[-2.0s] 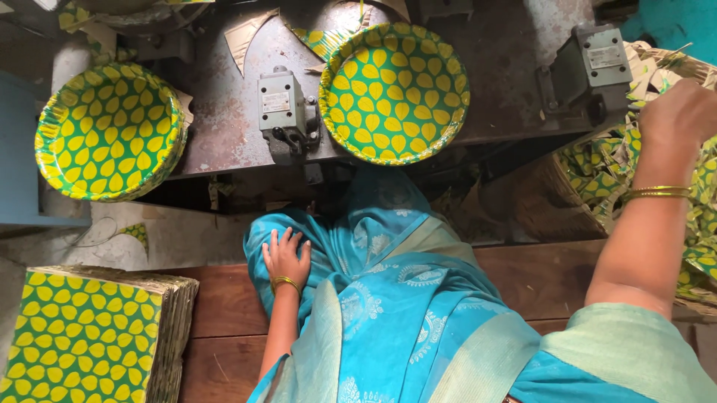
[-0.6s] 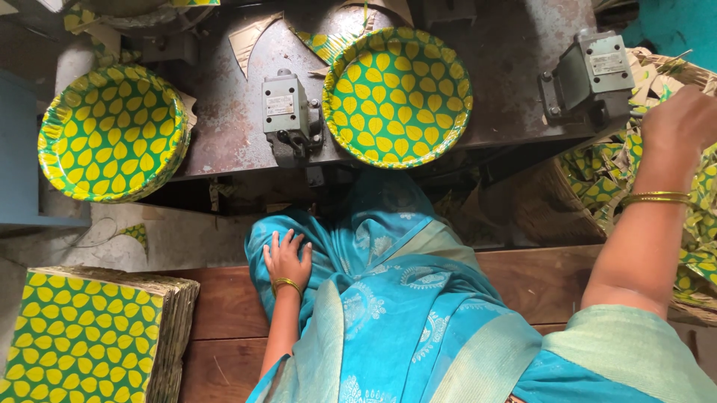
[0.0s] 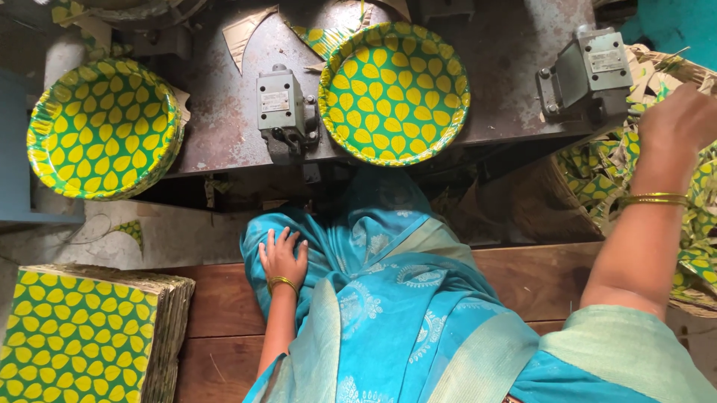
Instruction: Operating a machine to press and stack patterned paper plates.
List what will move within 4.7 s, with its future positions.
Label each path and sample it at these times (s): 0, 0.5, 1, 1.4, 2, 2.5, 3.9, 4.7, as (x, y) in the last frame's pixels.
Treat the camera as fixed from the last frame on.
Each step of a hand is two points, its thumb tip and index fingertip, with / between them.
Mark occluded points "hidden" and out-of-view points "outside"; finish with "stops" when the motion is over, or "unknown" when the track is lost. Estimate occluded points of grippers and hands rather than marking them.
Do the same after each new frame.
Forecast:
leaf-patterned paper sheet: (76, 339) (76, 339) (36, 347) (24, 348) outside outside (70, 339) (61, 334)
black valve lever: (291, 143) (291, 143) (291, 143) (261, 128) (293, 95) (295, 79) (264, 78) (251, 106)
left hand: (305, 242)/(298, 234) (283, 252)/(278, 240) (145, 290)/(94, 313) (159, 290)/(122, 301) (158, 286)/(127, 297) (146, 301)/(130, 289) (223, 332)/(229, 318) (204, 275)/(205, 302)

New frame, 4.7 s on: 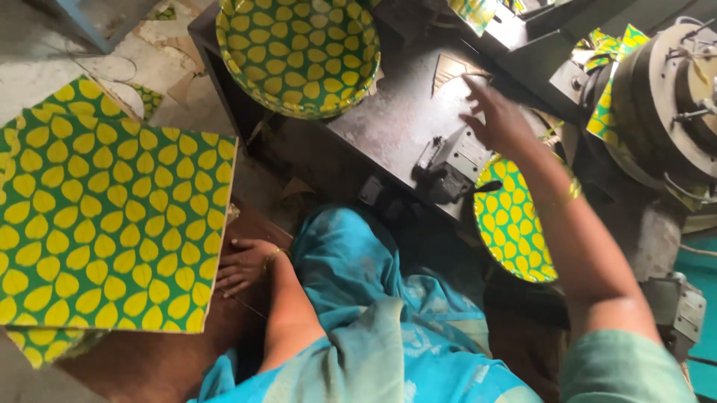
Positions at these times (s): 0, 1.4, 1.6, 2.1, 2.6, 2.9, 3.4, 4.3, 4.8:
leaf-patterned paper sheet: (118, 224) (122, 244) (121, 251) (116, 243) (107, 238) (95, 287) (337, 63) (411, 33) (444, 28)
leaf-patterned paper plate: (473, 11) outside (423, 10) (299, 59) (294, 75) stops
left hand: (233, 239)/(207, 264) (241, 252)/(218, 280) (242, 255)/(218, 284) (241, 258)/(214, 287) (237, 241)/(215, 259) (243, 242)/(217, 260) (228, 263)/(203, 286) (229, 268)/(202, 293) (227, 269)/(200, 295)
right hand: (460, 119)/(464, 75) (429, 3)/outside (359, 28)/(360, 11) (324, 148)/(303, 117) (234, 179)/(198, 163) (224, 203)/(205, 196) (476, 103)/(485, 96) (472, 77)/(472, 66) (495, 43)/(491, 26)

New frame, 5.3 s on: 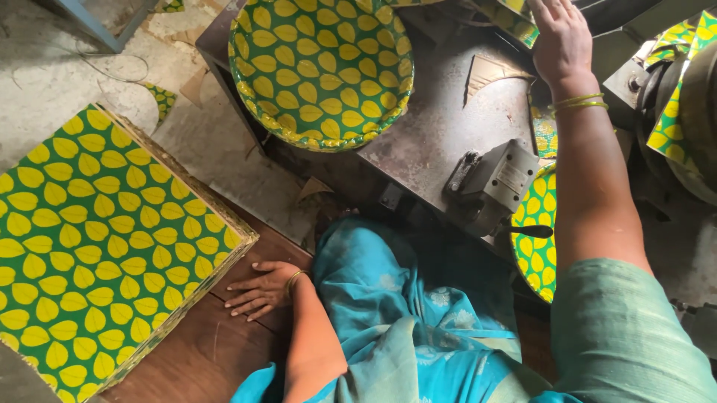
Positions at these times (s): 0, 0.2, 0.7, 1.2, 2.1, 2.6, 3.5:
leaf-patterned paper sheet: (495, 13) (498, 14) (521, 39) (521, 39) hidden hidden hidden
black valve lever: (530, 231) (530, 231) (530, 231) (487, 248) (478, 243) (480, 249) (484, 254)
left hand: (250, 263)/(225, 290) (250, 263)/(225, 290) (250, 265)/(225, 291) (245, 263)/(219, 289) (242, 260)/(212, 280) stops
right hand: (549, 27)/(533, 0) (546, 30)/outside (547, 44)/outside (451, 290)/(431, 267) (452, 261)/(429, 248) (454, 265)/(431, 252) (454, 267)/(432, 253)

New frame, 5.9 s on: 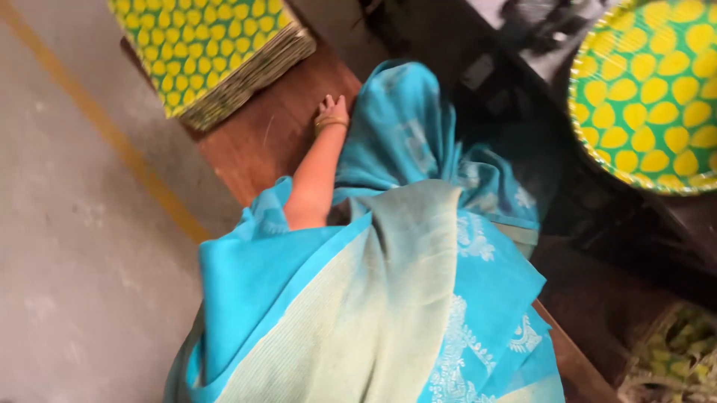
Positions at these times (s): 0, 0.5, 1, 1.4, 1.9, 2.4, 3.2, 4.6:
left hand: (342, 105)/(341, 94) (329, 126)/(319, 107) (304, 143)/(297, 131) (304, 146)/(297, 132) (309, 149)/(302, 136) (311, 147)/(304, 137) (310, 149)/(300, 143) (317, 152)/(305, 140)

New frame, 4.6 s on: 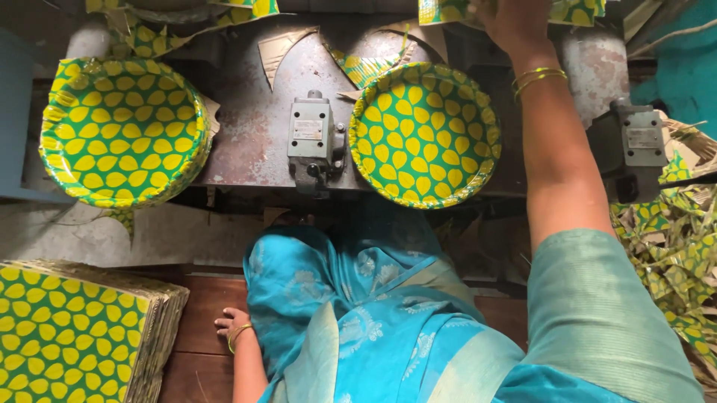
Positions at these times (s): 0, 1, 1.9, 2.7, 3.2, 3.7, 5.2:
leaf-patterned paper sheet: (65, 341) (65, 341) (65, 341) (99, 354) (71, 349) (296, 271) hidden
leaf-patterned paper plate: (510, 9) (417, 135) (102, 168) (115, 164) stops
left hand: (235, 307)/(219, 306) (245, 307)/(224, 298) (265, 314)/(234, 303) (136, 329)/(94, 337) (117, 359)/(103, 340) outside/(243, 392) (304, 297)/(296, 283)
right hand: (469, 19)/(483, 0) (408, 202)/(397, 182) (175, 187)/(144, 187) (303, 284)/(284, 269) (304, 280)/(286, 269) (407, 288)/(416, 281) unknown

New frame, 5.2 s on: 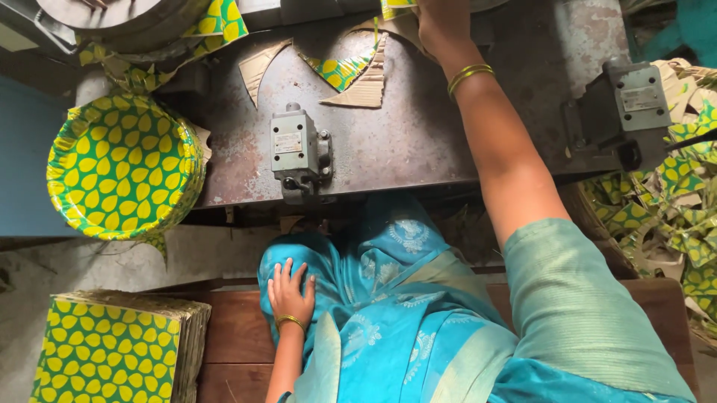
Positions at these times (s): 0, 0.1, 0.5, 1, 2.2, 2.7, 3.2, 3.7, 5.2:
black valve lever: (692, 140) (692, 140) (692, 140) (683, 121) (682, 145) (683, 144) (685, 143) (691, 142) hidden
left hand: (313, 278)/(305, 266) (312, 278)/(306, 267) (314, 274)/(305, 262) (319, 273)/(311, 261) (318, 273)/(309, 263) (318, 272)/(309, 262) (318, 271)/(309, 261) (319, 274)/(310, 262) (253, 287)/(243, 286)

